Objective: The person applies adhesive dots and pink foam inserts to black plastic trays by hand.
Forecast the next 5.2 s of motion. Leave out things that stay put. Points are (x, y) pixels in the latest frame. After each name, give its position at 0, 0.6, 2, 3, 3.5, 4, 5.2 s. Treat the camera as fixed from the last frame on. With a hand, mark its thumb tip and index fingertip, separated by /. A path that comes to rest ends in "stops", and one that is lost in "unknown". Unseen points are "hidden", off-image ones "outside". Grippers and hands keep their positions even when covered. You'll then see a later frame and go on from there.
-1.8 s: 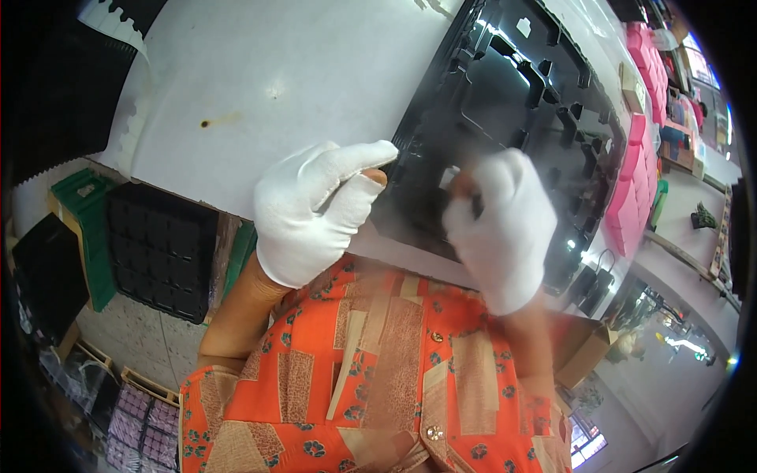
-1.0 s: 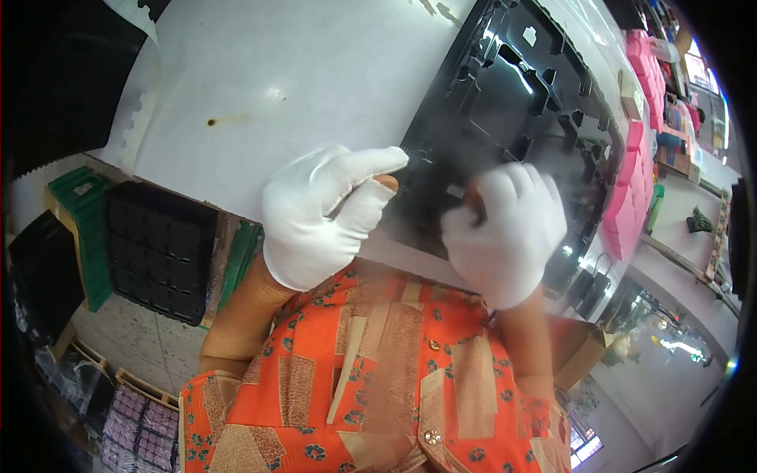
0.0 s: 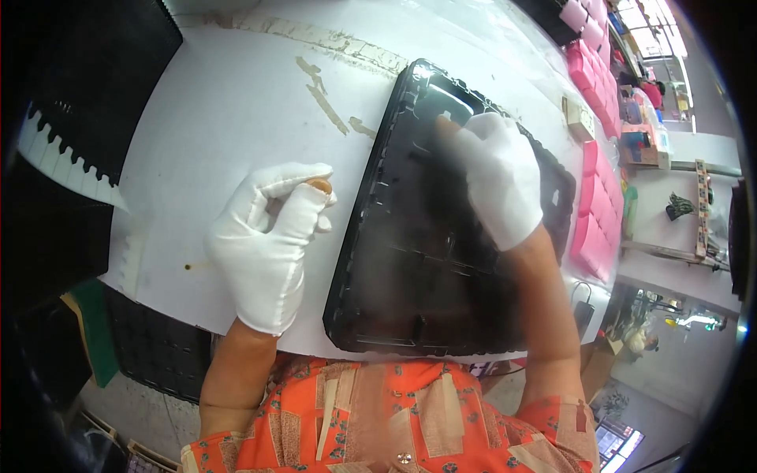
left hand: (319, 188)/(319, 169) (339, 207)/(334, 188) (364, 163)/(359, 154) (339, 170)/(338, 164) (348, 180)/(345, 169) (454, 340)/(467, 320) (260, 232)/(251, 232)
right hand: (474, 152)/(451, 132) (459, 117)/(457, 112) (551, 193)/(557, 194) (554, 193)/(553, 187) (551, 195)/(555, 194) (497, 320)/(511, 324) (449, 358)/(453, 359)

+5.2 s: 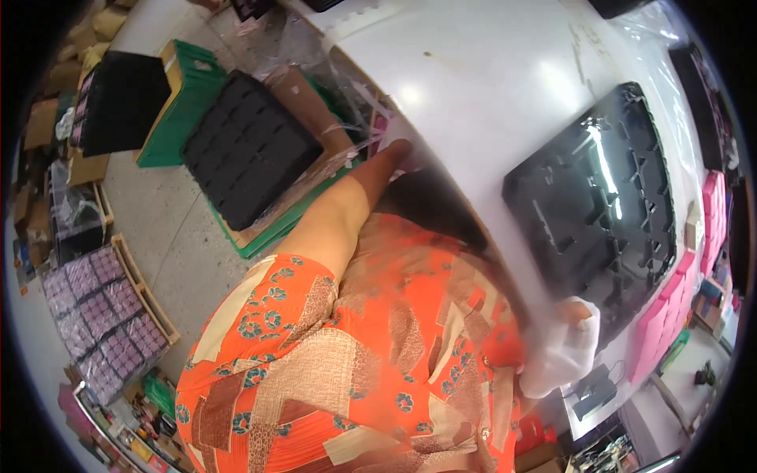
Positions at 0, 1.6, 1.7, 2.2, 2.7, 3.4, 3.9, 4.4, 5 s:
pink foam insert sheet: (667, 316) (667, 316) (667, 316) (665, 312) (678, 322) (617, 278) (611, 258) (594, 228) (574, 214)
left hand: (412, 130)/(402, 126) (426, 141)/(387, 147) (498, 59)/(458, 80) (563, 40)/(544, 64) (709, 275)/(672, 303) (691, 259)/(686, 252) (697, 274)/(700, 264) (652, 134)/(650, 123) (643, 106)/(640, 104)
right hand: (553, 308)/(561, 307) (641, 331)/(653, 339) (639, 321)/(654, 327) (650, 331)/(650, 328) (671, 366)/(677, 362) (605, 352)/(631, 353) (655, 330)/(658, 307) (665, 290)/(670, 273) (671, 274)/(670, 264)

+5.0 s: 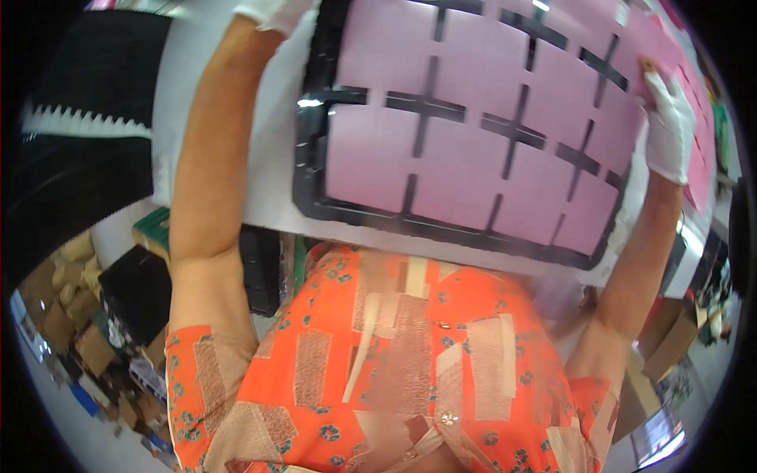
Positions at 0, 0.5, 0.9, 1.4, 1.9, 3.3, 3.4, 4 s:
pink foam insert sheet: (479, 101) (485, 83) (487, 82) (501, 92) (499, 96) (494, 101) stops
right hand: (650, 68)/(640, 55) (649, 67)/(641, 51) (636, 59)/(630, 58) (633, 59)/(630, 61) (635, 67)/(637, 69) (624, 60)/(631, 70) stops

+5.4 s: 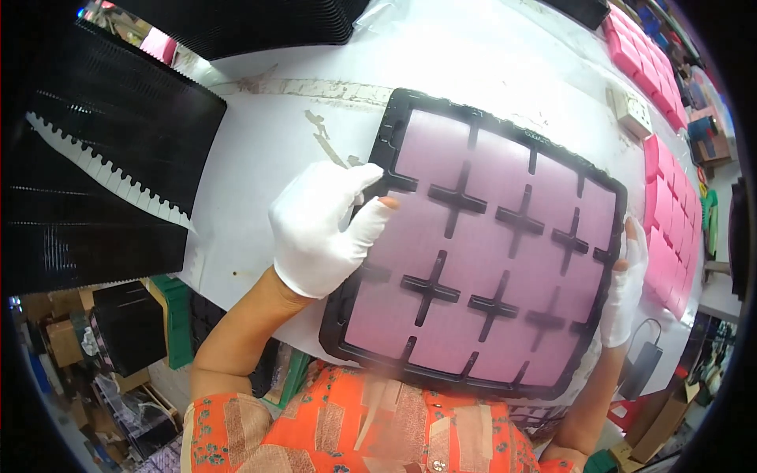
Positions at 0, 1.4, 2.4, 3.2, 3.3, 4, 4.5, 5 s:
left hand: (393, 200)/(374, 172) (454, 235)/(445, 138) (457, 226)/(426, 123) (432, 226)/(402, 131) (430, 225)/(397, 131) (484, 236)/(476, 134) (448, 210)/(441, 118) (430, 205)/(430, 121)
right hand: (626, 262)/(631, 218) (566, 249)/(612, 205) (565, 246)/(603, 206) (491, 245)/(540, 164) (485, 239)/(532, 161) (474, 219)/(490, 149) (549, 231)/(587, 176) (599, 261)/(624, 225)

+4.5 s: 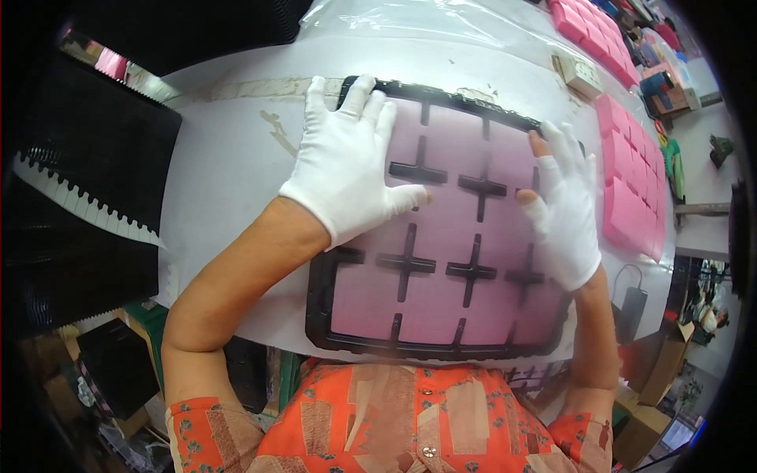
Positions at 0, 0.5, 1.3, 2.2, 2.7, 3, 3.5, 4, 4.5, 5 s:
left hand: (409, 187)/(390, 99) (391, 184)/(380, 104) (389, 216)/(375, 131) (403, 178)/(381, 110) (535, 283)/(566, 220) (522, 318)/(561, 249) (495, 342)/(548, 285) (487, 422)/(518, 343) (406, 341)/(377, 290) (396, 369)/(382, 293)
right hand: (511, 190)/(540, 135) (566, 215)/(585, 178) (547, 219)/(577, 183) (559, 199)/(572, 175) (586, 294)/(586, 280) (562, 306)/(569, 292) (558, 298)/(564, 286) (541, 333)/(551, 283) (546, 339)/(557, 280) (545, 331)/(557, 285)

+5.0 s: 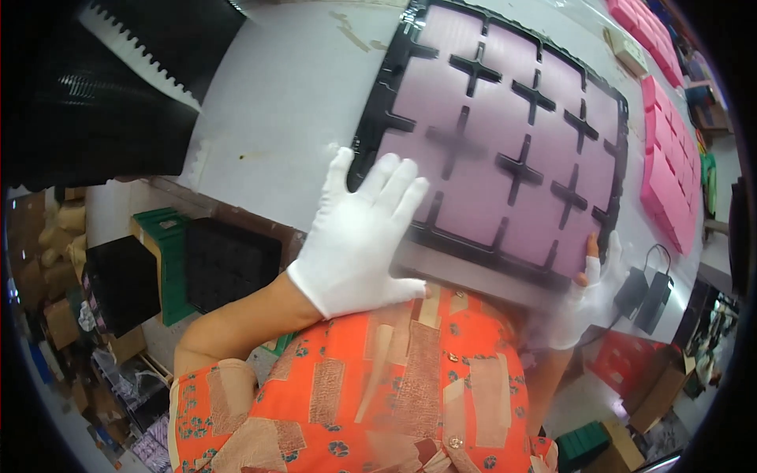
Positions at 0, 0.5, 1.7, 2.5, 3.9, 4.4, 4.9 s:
black plastic tray: (497, 148) (497, 148) (497, 148) (507, 143) (695, 306) (574, 402) (532, 322)
pink foam insert sheet: (497, 142) (497, 142) (497, 142) (507, 140) (697, 307) (574, 402) (534, 324)
left hand: (416, 282)/(419, 182) (405, 265)/(412, 166) (384, 269)/(382, 170) (408, 267)/(405, 171) unknown
right hand: (581, 273)/(593, 234) (583, 268)/(596, 232) (543, 280)/(571, 238) (599, 251)/(607, 236) (631, 392)/(640, 366) (524, 421)/(531, 412) (502, 362)/(501, 355)

